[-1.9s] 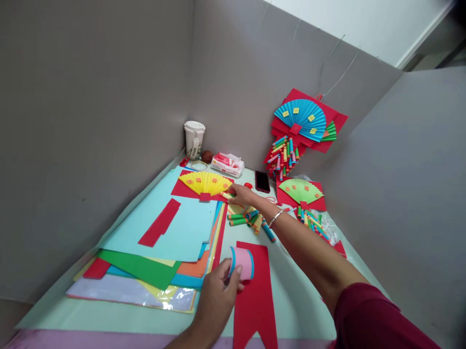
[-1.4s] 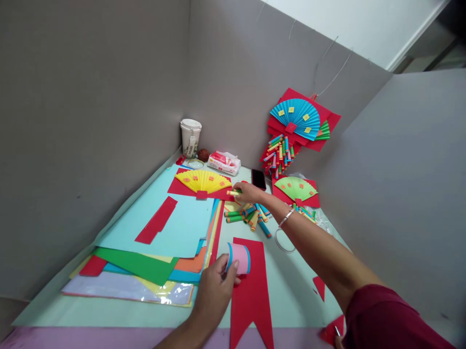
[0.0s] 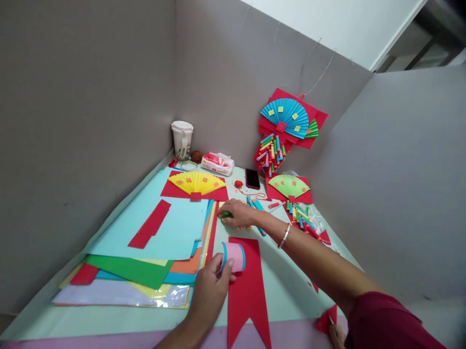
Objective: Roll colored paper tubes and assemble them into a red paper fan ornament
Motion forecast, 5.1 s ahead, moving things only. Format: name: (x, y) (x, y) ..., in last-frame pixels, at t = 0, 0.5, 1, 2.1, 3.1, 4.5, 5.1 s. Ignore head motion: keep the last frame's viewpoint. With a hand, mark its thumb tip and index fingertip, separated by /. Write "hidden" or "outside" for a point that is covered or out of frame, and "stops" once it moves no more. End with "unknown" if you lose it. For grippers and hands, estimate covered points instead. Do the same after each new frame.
pink paper with blue edges: (234, 257) (234, 257) (234, 256) (240, 260) (245, 264) (238, 267) (240, 267)
left hand: (232, 260)/(229, 274) (234, 259)/(228, 274) (234, 259)/(229, 273) (239, 262)/(235, 269) (239, 262)/(239, 267) (231, 252)/(229, 263) (230, 252)/(231, 263)
right hand: (226, 220)/(219, 217) (244, 198)/(240, 196) (250, 196)/(248, 195) (250, 263)/(250, 253) (253, 263)/(253, 256) (247, 269)/(251, 282) (254, 264)/(253, 281)

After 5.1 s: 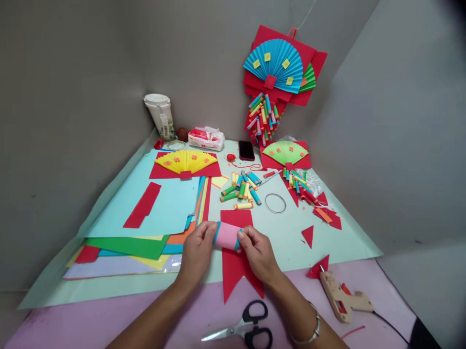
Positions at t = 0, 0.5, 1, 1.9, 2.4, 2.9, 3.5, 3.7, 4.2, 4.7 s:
pink paper with blue edges: (228, 236) (229, 239) (221, 230) (208, 193) stops
yellow paper tube with orange ends: (244, 206) (244, 206) (244, 206) (245, 213) (242, 219) (244, 231) (239, 234) stops
left hand: (217, 224)/(220, 233) (225, 227)/(221, 240) (221, 222)/(219, 234) (228, 208)/(222, 194) (236, 228)/(235, 210) (241, 230)/(240, 233) (241, 237)/(242, 234) (240, 238)/(242, 234) (241, 238)/(241, 234) (243, 238)/(240, 229)
right hand: (241, 232)/(242, 246) (239, 233)/(243, 245) (252, 214)/(247, 216) (254, 215)/(247, 209) (250, 226)/(246, 221) (249, 239)/(248, 226) (251, 239)/(251, 227) (250, 239)/(250, 232) stops

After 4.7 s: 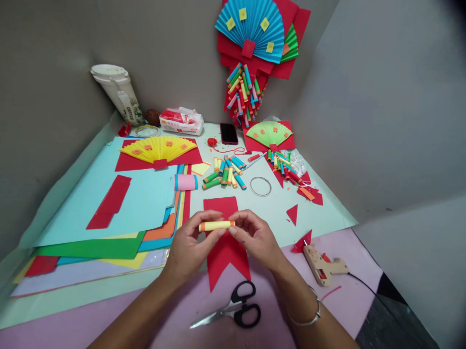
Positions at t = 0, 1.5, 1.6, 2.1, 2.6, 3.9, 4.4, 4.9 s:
yellow paper tube with orange ends: (217, 225) (188, 223) (189, 222) (190, 224) (193, 227) stops
black-handled scissors: (229, 308) (245, 267) (244, 242) (236, 236) stops
left hand: (223, 227)/(220, 218) (193, 224)/(191, 220) (192, 224)/(191, 221) (193, 225)/(193, 224) (195, 227)/(197, 225) (195, 232)/(198, 228) stops
right hand: (229, 228)/(229, 222) (258, 288)/(239, 260) (255, 262)/(241, 239) (248, 249)/(235, 234) (248, 250)/(234, 236) (247, 250)/(234, 237) stops

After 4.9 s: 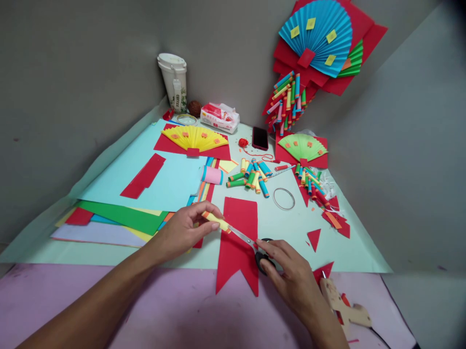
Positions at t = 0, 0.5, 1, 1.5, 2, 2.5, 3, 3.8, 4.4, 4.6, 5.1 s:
yellow paper tube with orange ends: (217, 221) (217, 222) (218, 221) (220, 222) (221, 223) (220, 223) (221, 225) (220, 219) (228, 228) (233, 232) (242, 241)
black-handled scissors: (253, 244) (254, 243) (252, 242) (251, 243) (252, 243) (252, 244) (253, 245) (275, 231) (276, 230) (282, 233) (282, 233)
left hand: (219, 224)/(219, 221) (219, 225)/(219, 221) (220, 223)/(221, 218) (223, 225)/(222, 220) (223, 226)/(223, 220) (223, 226)/(223, 221) (223, 226)/(223, 221) (222, 221)/(219, 218) (230, 232)/(229, 225) (234, 238)/(234, 229) (240, 246)/(242, 241)
right hand: (266, 259)/(256, 243) (267, 257)/(257, 242) (265, 260)/(255, 240) (263, 259)/(254, 241) (265, 259)/(255, 242) (265, 259)/(255, 244) (266, 258)/(255, 244) (279, 243)/(279, 229) (281, 245)/(276, 233) (270, 241)/(263, 243) (257, 245)/(255, 251)

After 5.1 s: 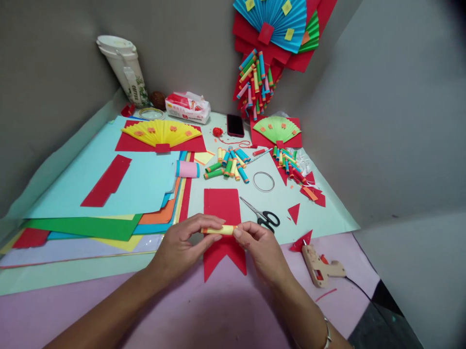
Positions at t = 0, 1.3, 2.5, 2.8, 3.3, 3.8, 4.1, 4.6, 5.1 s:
yellow paper tube with orange ends: (220, 230) (223, 231) (219, 233) (214, 227) (189, 206) (184, 207) hidden hidden hidden
blue paper tube with orange ends: (243, 174) (243, 174) (243, 174) (243, 174) (241, 175) (238, 188) (214, 223) (211, 224) (234, 222)
left hand: (219, 235)/(221, 230) (225, 238)/(222, 227) (219, 239)/(223, 232) (215, 229)/(218, 226) (191, 208)/(191, 201) (193, 207)/(192, 201) (209, 221)/(207, 207) (212, 226)/(210, 220) (236, 225)/(230, 219)
right hand: (235, 231)/(235, 237) (239, 228)/(238, 237) (235, 228)/(236, 238) (237, 225)/(233, 234) (242, 185)/(245, 177) (244, 195)/(242, 193) (224, 232)/(221, 227) (272, 251)/(265, 241) (334, 277)/(318, 253)

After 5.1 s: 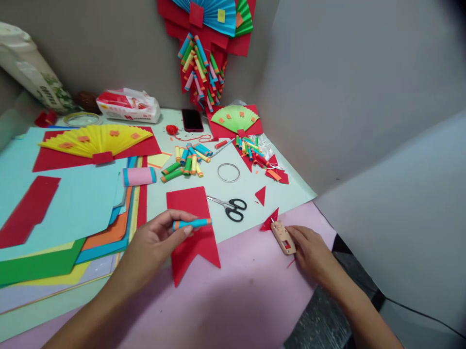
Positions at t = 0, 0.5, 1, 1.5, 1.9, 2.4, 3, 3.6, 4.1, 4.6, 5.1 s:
blue paper tube with orange ends: (192, 224) (226, 230) (245, 247) (247, 246) (251, 245) (244, 222) (248, 224) stops
beige hot glue gun: (286, 238) (286, 237) (273, 239) (276, 239) (323, 227) (298, 234) (291, 235) (292, 235) stops
left hand: (194, 227)/(190, 221) (226, 231)/(226, 227) (244, 239)/(248, 221) (246, 240)/(248, 218) (249, 241)/(252, 224) (243, 226)/(240, 220) (244, 229)/(244, 222) stops
right hand: (299, 246)/(285, 230) (295, 250)/(286, 230) (284, 251)/(272, 233) (287, 252)/(276, 233) (319, 243)/(312, 222) (299, 249)/(287, 248) (291, 249)/(277, 246) (291, 250)/(276, 244) (292, 249)/(277, 242) (293, 250)/(277, 244) (294, 254)/(278, 246)

